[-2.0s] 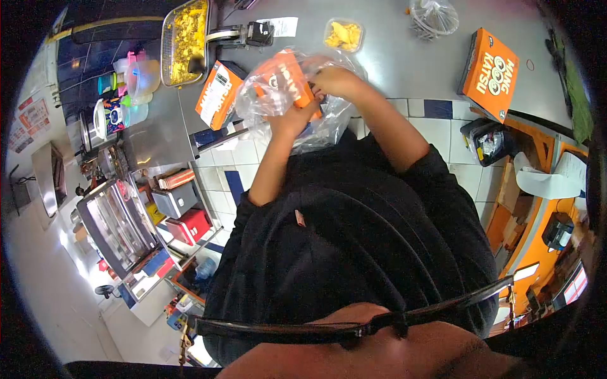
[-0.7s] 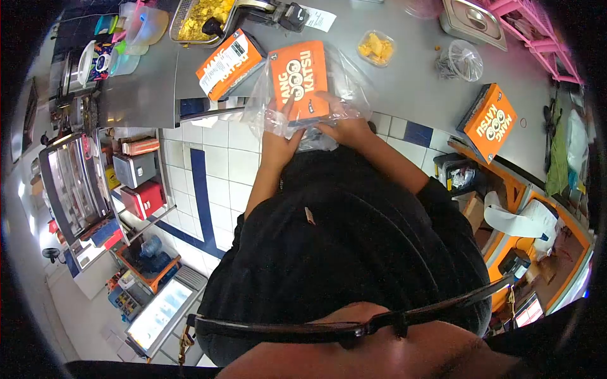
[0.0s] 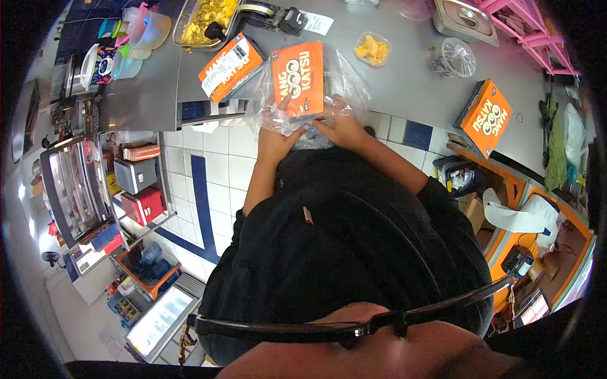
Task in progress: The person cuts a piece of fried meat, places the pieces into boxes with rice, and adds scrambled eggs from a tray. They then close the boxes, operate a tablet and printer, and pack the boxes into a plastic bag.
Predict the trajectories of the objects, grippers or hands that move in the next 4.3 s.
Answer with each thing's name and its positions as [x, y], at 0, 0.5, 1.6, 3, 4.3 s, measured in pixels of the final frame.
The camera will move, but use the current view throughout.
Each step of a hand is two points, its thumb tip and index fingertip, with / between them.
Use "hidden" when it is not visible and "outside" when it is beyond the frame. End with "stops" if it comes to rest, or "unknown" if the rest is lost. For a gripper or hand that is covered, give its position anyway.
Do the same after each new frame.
thin wrapped straw: hidden hidden hidden [354, 94] outside
left hand: [303, 123]/[292, 97] [294, 118]/[292, 95] [303, 120]/[289, 97] [312, 121]/[319, 100] [320, 88]/[307, 63]
right hand: [315, 122]/[314, 114] [304, 131]/[309, 127] [319, 122]/[314, 113] [337, 101]/[340, 92] [282, 3]/[287, 4]

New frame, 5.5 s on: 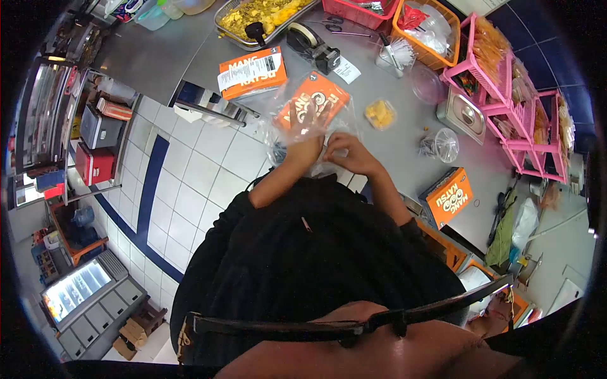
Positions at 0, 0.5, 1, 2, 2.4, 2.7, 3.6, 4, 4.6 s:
clear plastic bag: [311, 125] [314, 122] [316, 121] [340, 103] [311, 102] [340, 107] [277, 103] [253, 113] [243, 107]
orange Mang Katsu box: [314, 104] [314, 105] [313, 105] [330, 113] [317, 103] [313, 112] hidden hidden hidden
orange Mang Katsu box: [448, 196] [448, 196] [448, 196] [453, 199] [454, 200] [471, 186] [292, 121] [261, 113] [250, 117]
orange Mang Katsu box with receipt: [251, 73] [251, 73] [251, 73] [251, 73] [251, 73] [251, 73] [251, 73] [251, 73] [229, 59]
left hand: [321, 130]/[327, 107] [321, 131]/[327, 111] [321, 132]/[325, 113] [272, 17]/outside [296, 57]/[297, 10] [329, 56]/outside [233, 83]/[187, 49] [229, 123]/[238, 91] [215, 145]/[218, 137]
right hand: [329, 157]/[329, 156] [332, 123]/[333, 118] [337, 115]/[340, 111] [461, 125]/[472, 106] [447, 186]/[471, 204] [484, 193]/[491, 177] [302, 140]/[295, 102] [260, 97]/[249, 65] [215, 80]/[205, 36]

